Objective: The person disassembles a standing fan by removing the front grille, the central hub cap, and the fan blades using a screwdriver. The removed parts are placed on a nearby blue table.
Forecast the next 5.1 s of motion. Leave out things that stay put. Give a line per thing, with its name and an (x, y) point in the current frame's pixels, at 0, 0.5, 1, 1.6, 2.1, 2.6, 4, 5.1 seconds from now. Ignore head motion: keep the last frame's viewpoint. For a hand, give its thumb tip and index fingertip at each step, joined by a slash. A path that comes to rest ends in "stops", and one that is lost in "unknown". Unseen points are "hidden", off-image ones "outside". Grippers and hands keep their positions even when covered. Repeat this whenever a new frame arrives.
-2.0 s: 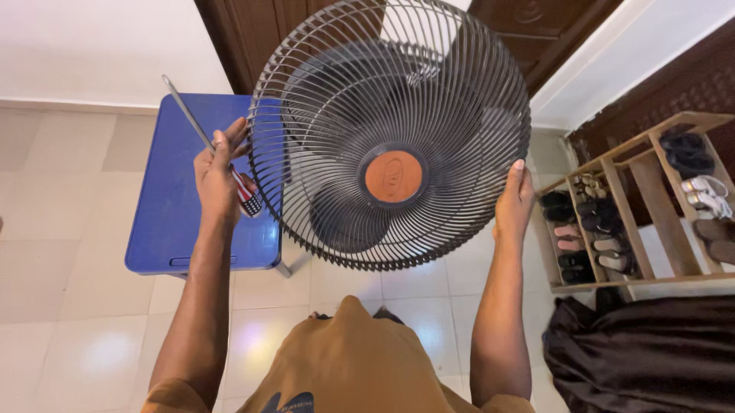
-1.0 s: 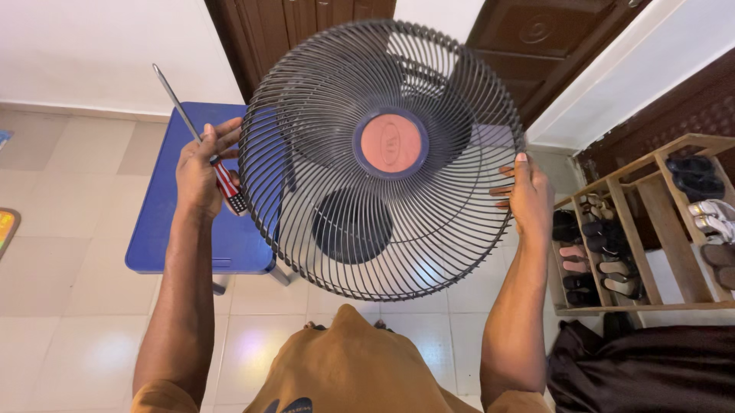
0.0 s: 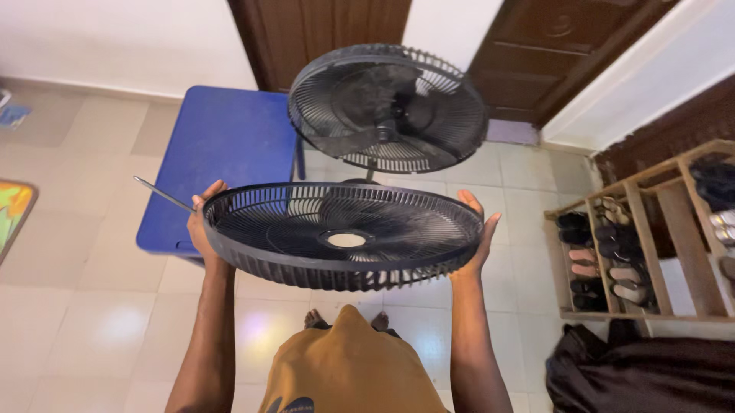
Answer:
black fan grille with orange center badge: (346, 239) (287, 249) (235, 258) (224, 203) (216, 196) (217, 199) (234, 224) (234, 224)
screwdriver with flag-patterned handle: (189, 209) (167, 288) (134, 350) (145, 276) (157, 266) (200, 292) (236, 229) (231, 217)
left hand: (194, 198)/(221, 187) (145, 259)/(167, 269) (109, 317)/(141, 316) (130, 244)/(149, 253) (145, 236)/(157, 240) (176, 266)/(173, 267) (236, 220)/(230, 216) (234, 215)/(217, 208)
right hand: (502, 218)/(466, 194) (378, 191)/(388, 179) (309, 202)/(314, 169) (290, 198)/(306, 187) (275, 216)/(297, 208) (271, 218)/(291, 223) (253, 232)/(258, 215) (237, 231)/(251, 218)

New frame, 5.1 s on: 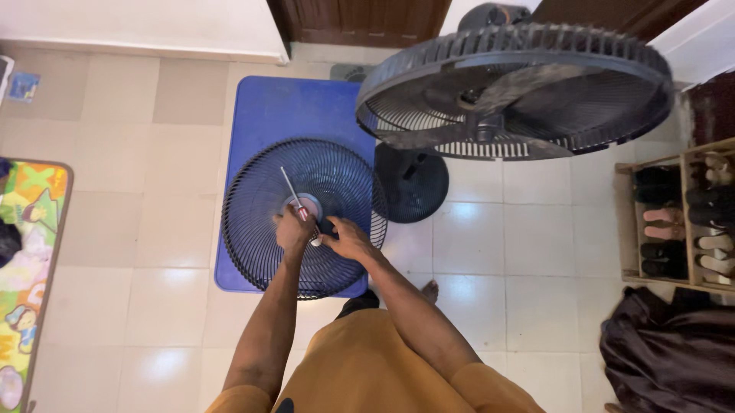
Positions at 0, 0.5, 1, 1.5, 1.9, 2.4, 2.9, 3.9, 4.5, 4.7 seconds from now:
dusty black fan blades: (487, 120) (487, 120) (487, 120) (487, 120) (513, 139) (540, 155) stops
left hand: (311, 216)/(290, 206) (357, 192)/(326, 173) (579, 161)/(536, 110) (574, 179)/(555, 145) (501, 158)/(463, 134) (552, 201)/(553, 152) (540, 209)/(514, 165) (544, 155)/(522, 112) (553, 185)/(578, 156) (548, 191)/(568, 156)
right hand: (321, 238)/(330, 217) (402, 217)/(412, 195) (521, 188)/(566, 159) (491, 234)/(498, 210) (538, 243)/(547, 222) (596, 174)/(635, 136) (515, 186)/(543, 143) (539, 192)/(593, 151) (533, 196)/(575, 155) (512, 196)/(556, 161)

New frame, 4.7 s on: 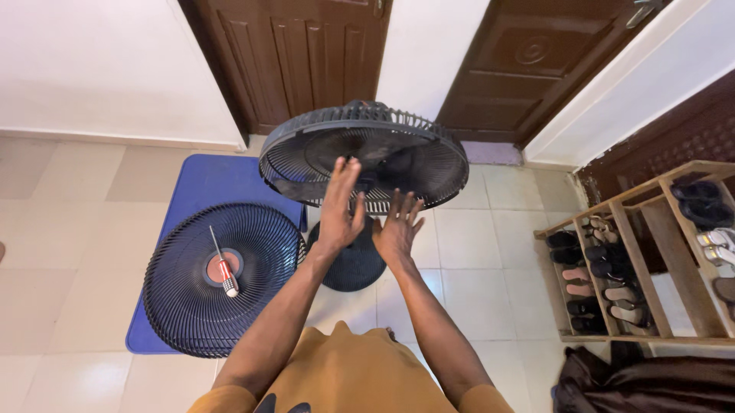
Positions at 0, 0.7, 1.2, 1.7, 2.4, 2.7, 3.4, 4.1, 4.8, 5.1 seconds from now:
left hand: (360, 194)/(356, 164) (371, 185)/(371, 162) (344, 196)/(339, 166) (334, 206)/(337, 171) (333, 190)/(329, 180) (325, 182)/(321, 178) (334, 157)/(325, 164) (331, 161)/(330, 170) (334, 165)/(336, 171) (317, 160)/(347, 182)
right hand: (376, 220)/(400, 190) (333, 227)/(333, 196) (366, 211)/(373, 178) (364, 208)/(367, 179) (348, 225)/(344, 219) (356, 202)/(363, 201) (361, 181)/(365, 189) (370, 177)/(363, 185) (382, 179)/(368, 180) (372, 180)/(354, 184)

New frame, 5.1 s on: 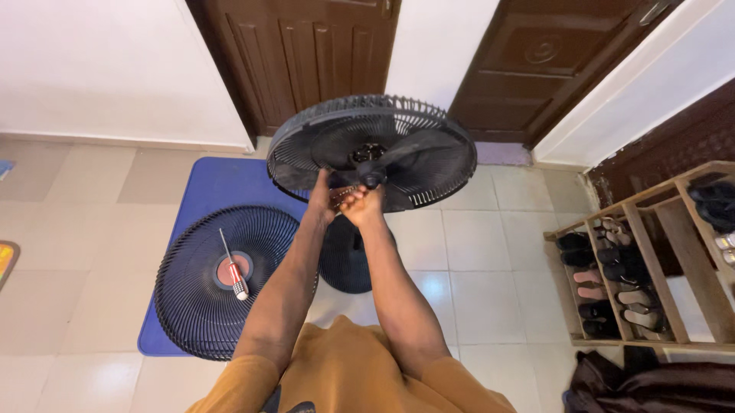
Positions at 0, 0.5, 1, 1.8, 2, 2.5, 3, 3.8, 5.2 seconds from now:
left hand: (324, 161)/(354, 183) (348, 182)/(354, 193) (360, 185)/(365, 193) (350, 187)/(367, 188) (353, 184)/(367, 188) (351, 194)/(357, 184) (358, 187)/(363, 182) (362, 188)/(371, 188) (351, 195)/(364, 189)
right hand: (379, 181)/(360, 185) (374, 184)/(377, 189) (368, 183)/(378, 187) (370, 191)/(373, 183) (371, 190)/(376, 179) (381, 188)/(378, 182) (374, 196)/(378, 185) (377, 195)/(375, 186) (368, 201)/(370, 185)

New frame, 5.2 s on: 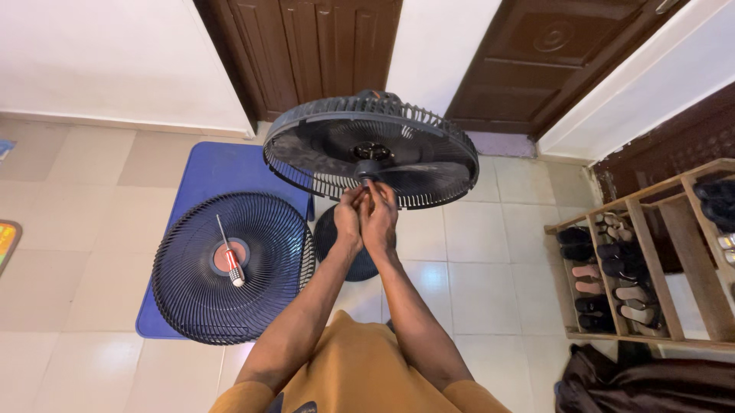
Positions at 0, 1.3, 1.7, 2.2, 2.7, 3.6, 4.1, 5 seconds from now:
small black hub cap: (367, 181) (370, 184) (371, 182) (366, 179) (368, 179) (368, 180) (366, 182) (375, 195)
left hand: (350, 191)/(364, 185) (347, 191)/(360, 184) (361, 193)/(366, 183) (357, 191)/(357, 181) (362, 190)/(358, 177) (356, 186)/(360, 185) (356, 186)/(361, 185) (364, 197)/(366, 196)
right hand: (368, 199)/(370, 183) (378, 200)/(381, 185) (380, 186)/(377, 183) (374, 181)/(364, 189) (367, 182)/(377, 187) (370, 180)/(370, 184) (364, 184)/(373, 190) (381, 206)/(377, 192)

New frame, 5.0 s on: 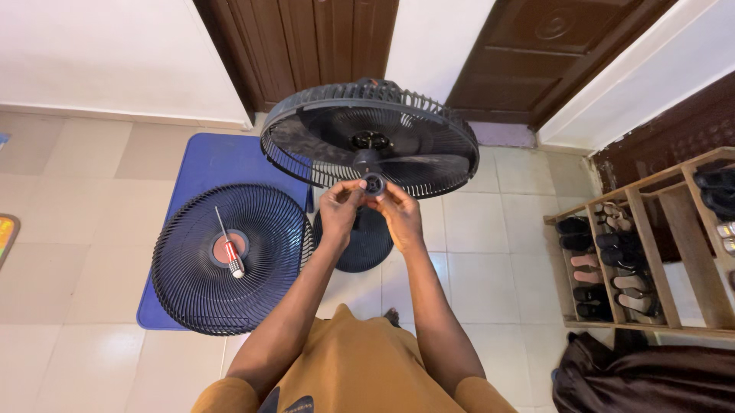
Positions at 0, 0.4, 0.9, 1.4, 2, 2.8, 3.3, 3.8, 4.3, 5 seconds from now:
small black hub cap: (373, 184) (373, 189) (375, 193) (374, 199) (353, 178) (250, 124) (258, 140) (260, 154) (261, 162) (239, 256)
left hand: (363, 186)/(365, 185) (362, 190)/(366, 188) (364, 187)/(370, 186) (363, 188)/(365, 202) (341, 192)/(335, 165) (234, 152)/(215, 110) (243, 162)/(228, 125) (234, 153)/(243, 155) (241, 158)/(244, 142) (235, 262)/(229, 251)
right hand: (379, 195)/(376, 181) (385, 193)/(380, 181) (392, 188)/(380, 188) (386, 189)/(381, 201) (367, 192)/(367, 162) (274, 149)/(270, 95) (281, 167)/(276, 107) (273, 136)/(282, 147) (268, 145)/(265, 150) (249, 249)/(243, 243)

